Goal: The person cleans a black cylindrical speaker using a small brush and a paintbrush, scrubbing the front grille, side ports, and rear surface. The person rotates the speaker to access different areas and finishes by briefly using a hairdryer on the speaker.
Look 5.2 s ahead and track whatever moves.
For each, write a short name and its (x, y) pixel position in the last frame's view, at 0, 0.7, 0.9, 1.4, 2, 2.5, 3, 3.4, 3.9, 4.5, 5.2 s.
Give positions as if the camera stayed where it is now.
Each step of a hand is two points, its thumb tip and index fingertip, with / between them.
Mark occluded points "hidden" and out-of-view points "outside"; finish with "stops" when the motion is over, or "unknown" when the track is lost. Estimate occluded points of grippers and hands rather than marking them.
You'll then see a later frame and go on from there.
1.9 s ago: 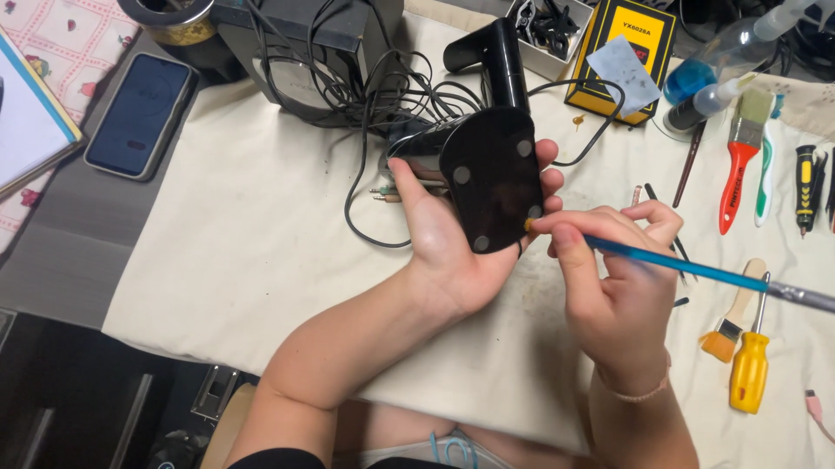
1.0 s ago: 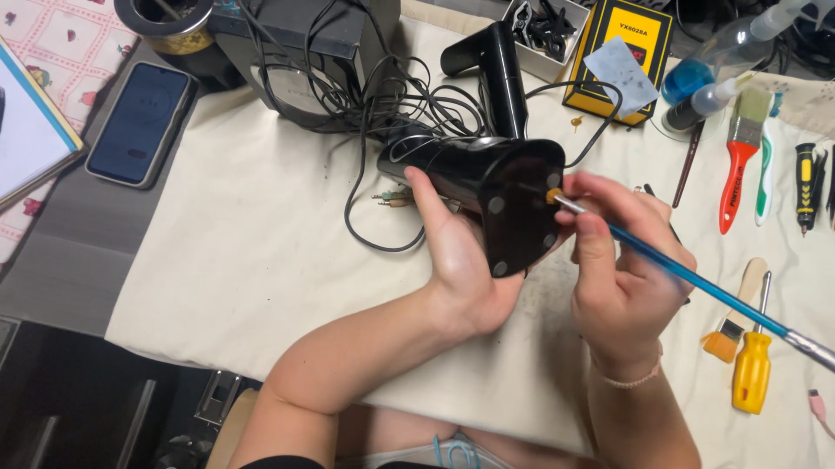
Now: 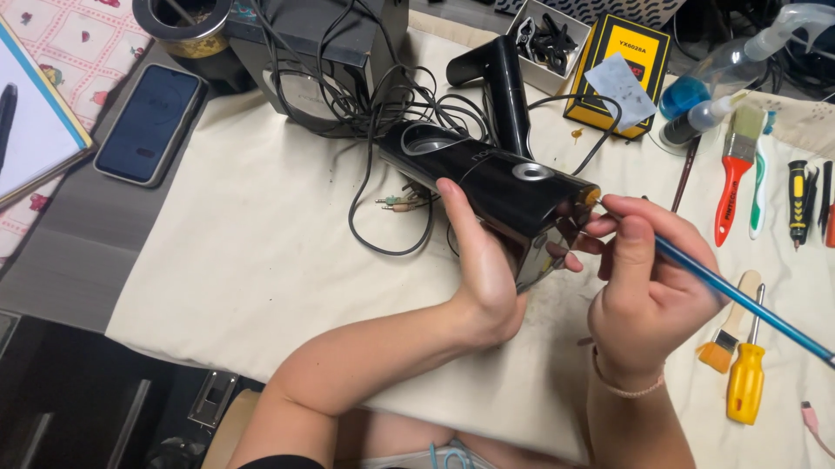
black cylindrical speaker: (485, 182) (486, 176) (492, 167) (501, 171) (484, 156) (476, 148) (523, 165) (468, 198) (524, 149) (537, 165) (449, 127)
blue-handled paintbrush: (718, 281) (725, 278) (737, 259) (706, 326) (619, 340) (614, 332) (629, 314) (665, 248) (625, 259) (672, 254) (622, 283)
left hand: (443, 183)/(572, 188) (454, 182)/(586, 197) (470, 186)/(572, 182) (454, 172)/(587, 213) (426, 158)/(550, 136) (409, 141)/(577, 152) (588, 205)/(583, 180) (525, 278)/(525, 68) (509, 256)/(506, 149) (491, 274)/(514, 167) (494, 219)/(500, 140)
right hand: (640, 211)/(616, 203) (649, 210)/(626, 201) (672, 186)/(644, 184) (621, 268)/(580, 259) (560, 290)/(528, 270) (558, 290)/(540, 270) (611, 207)/(665, 209) (559, 209)/(571, 203) (567, 217)/(566, 217) (624, 203)/(590, 236) (565, 228)/(542, 243)

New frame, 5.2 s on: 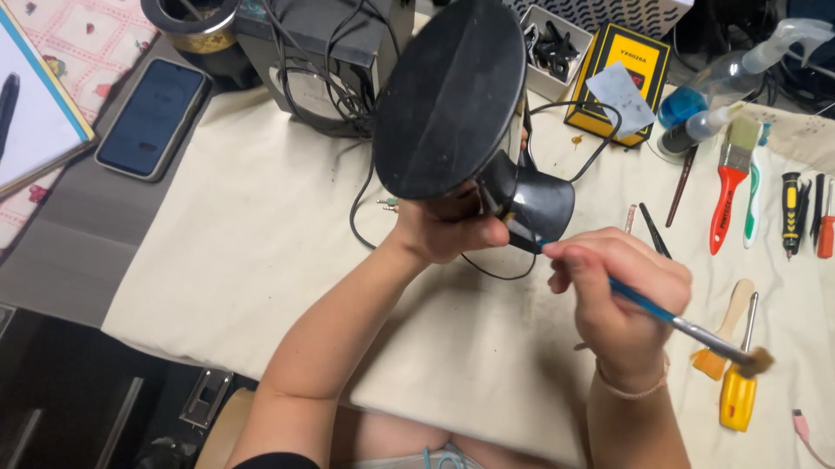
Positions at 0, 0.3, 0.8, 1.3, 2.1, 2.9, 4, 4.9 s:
black cylindrical speaker: (463, 137) (461, 130) (449, 129) (540, 147) (600, 198) (610, 230) (604, 206) (276, 75)
blue-handled paintbrush: (633, 296) (591, 294) (702, 321) (626, 313) (690, 279) hidden (707, 262) (624, 267)
left hand: (505, 229)/(512, 151) (513, 218)/(482, 194) (511, 210)/(475, 172) (564, 254)/(500, 108) (573, 304)/(564, 148) (567, 320)/(595, 175) (565, 301)/(574, 151) (401, 124)/(306, 50)
right hand: (577, 240)/(553, 254) (541, 254)/(528, 268) (694, 265)/(627, 259) (595, 266)/(561, 269) (636, 235)/(594, 236) (578, 210)/(569, 223) (623, 212)/(631, 246) (603, 262)/(635, 262)

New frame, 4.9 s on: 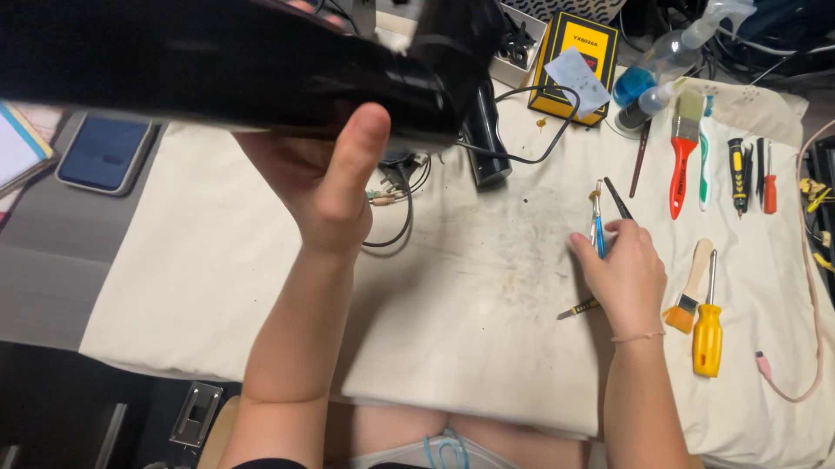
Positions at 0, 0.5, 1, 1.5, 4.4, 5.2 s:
black cylindrical speaker: (248, 65) (177, 112) (157, 98) (241, 94) (470, 87) hidden
black cylindrical speaker: (484, 130) (484, 130) (501, 42) (541, 76) (667, 248) (494, 233)
tangled black cables: (402, 176) (402, 176) (402, 176) (402, 176) (448, 93) (449, 109)
left hand: (375, 107)/(276, 40) (195, 133)/(134, 85) (175, 95)/(19, 72) (281, 77)/(100, 19) (428, 104)/(440, 31) (508, 264)/(465, 221)
right hand: (578, 235)/(607, 232) (462, 182)/(519, 136) (554, 101)/(576, 42) (604, 87)/(576, 31) (683, 319)/(771, 278) (423, 332)/(413, 327)

